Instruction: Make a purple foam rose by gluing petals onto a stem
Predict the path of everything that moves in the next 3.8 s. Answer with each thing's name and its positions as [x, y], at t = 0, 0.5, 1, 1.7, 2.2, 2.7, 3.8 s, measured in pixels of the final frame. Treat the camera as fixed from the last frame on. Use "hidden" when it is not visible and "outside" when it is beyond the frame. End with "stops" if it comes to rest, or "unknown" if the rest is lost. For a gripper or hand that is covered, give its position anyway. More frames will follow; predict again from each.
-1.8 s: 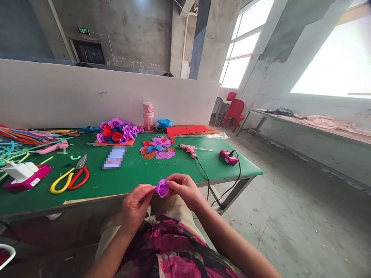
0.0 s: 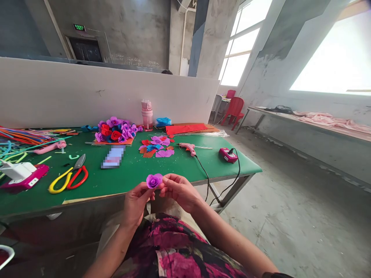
purple foam rose: [154, 181] [155, 184] [160, 189] [157, 186] stops

